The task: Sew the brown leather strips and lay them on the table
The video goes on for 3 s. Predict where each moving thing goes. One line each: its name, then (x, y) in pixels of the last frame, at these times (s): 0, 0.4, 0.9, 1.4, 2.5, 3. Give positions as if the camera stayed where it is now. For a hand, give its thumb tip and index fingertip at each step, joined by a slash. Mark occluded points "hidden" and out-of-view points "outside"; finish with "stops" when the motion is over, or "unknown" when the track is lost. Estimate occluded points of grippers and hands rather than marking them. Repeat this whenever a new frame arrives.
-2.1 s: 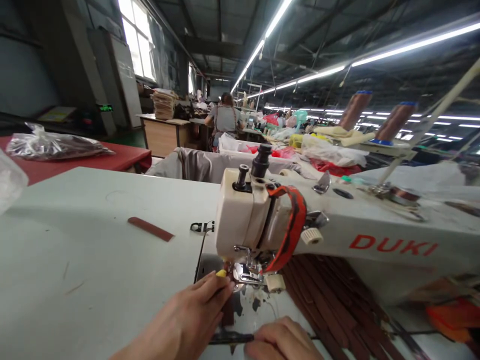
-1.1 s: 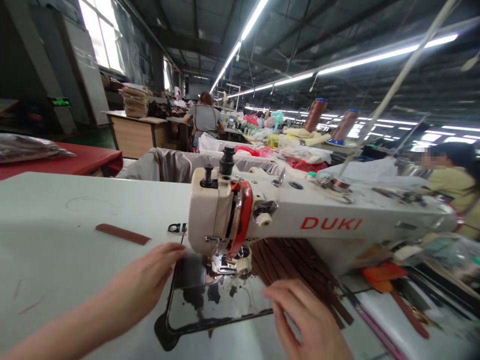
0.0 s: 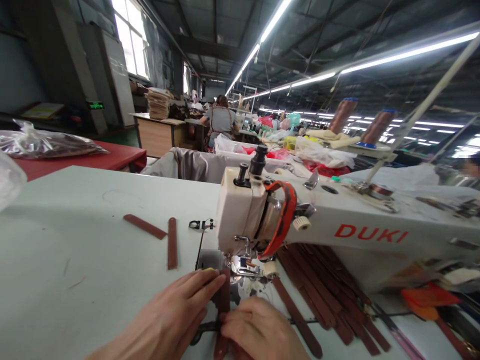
brown leather strip: (223, 308) (226, 300) (228, 293) (228, 265) (221, 303) (230, 292)
left hand: (200, 303)/(229, 281) (211, 306)/(240, 286) (217, 296)/(240, 283) (213, 298)/(237, 291) (215, 293)/(219, 268) (222, 294)/(242, 283)
right hand: (230, 325)/(219, 338) (235, 336)/(227, 333) (231, 321)/(223, 322) (249, 308)/(236, 315) unknown

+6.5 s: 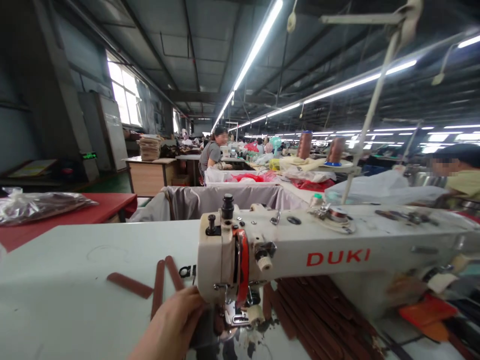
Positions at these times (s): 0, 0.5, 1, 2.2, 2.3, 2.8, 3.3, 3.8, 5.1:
brown leather strip: (218, 320) (205, 322) (221, 355) (219, 319) (219, 316) (218, 317) (185, 285) stops
brown leather strip: hidden hidden hidden hidden hidden (297, 331) outside outside (224, 316)
left hand: (202, 309)/(219, 311) (186, 327)/(191, 328) (190, 335)/(198, 329) unknown

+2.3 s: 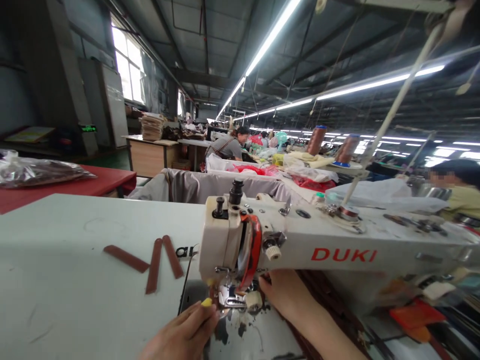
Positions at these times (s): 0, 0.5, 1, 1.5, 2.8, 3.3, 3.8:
brown leather strip: (213, 299) (213, 300) (181, 267) stops
brown leather strip: hidden (290, 319) outside (215, 346) (218, 299) (212, 320) (206, 343)
left hand: (193, 344)/(227, 317) (193, 341)/(220, 314) (190, 282)/(199, 292) (194, 352)/(227, 321) (202, 344)/(227, 319) unknown
right hand: (263, 276)/(258, 276) (286, 297)/(282, 300) outside outside (266, 357)/(252, 359) unknown

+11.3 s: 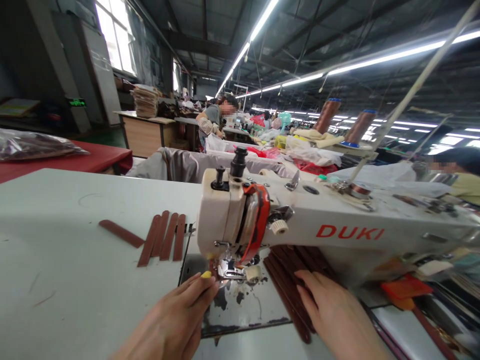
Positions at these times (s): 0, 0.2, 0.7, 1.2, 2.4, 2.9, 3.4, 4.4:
brown leather strip: (211, 278) (210, 273) (187, 255) (169, 240) stops
brown leather strip: hidden hidden (290, 298) outside (212, 319) (211, 302) (213, 274) (190, 318)
left hand: (194, 316)/(223, 287) (193, 314)/(222, 285) (195, 260)/(208, 261) (168, 291)/(191, 277) (194, 305)/(222, 285) (200, 299)/(226, 286) (197, 302)/(223, 289) (192, 290)/(198, 264)
right hand: (304, 284)/(294, 277) (304, 279)/(295, 271) (296, 296)/(282, 285) (240, 353)/(225, 349) (218, 308)/(209, 295) (221, 311)/(211, 312) (238, 299)/(229, 300) outside/(198, 350)

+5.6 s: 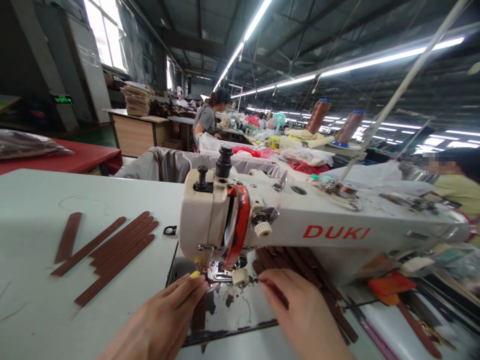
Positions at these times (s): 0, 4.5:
left hand: (187, 311)/(211, 288) (151, 263)/(164, 247)
right hand: (263, 289)/(257, 286) (194, 353)/(194, 351)

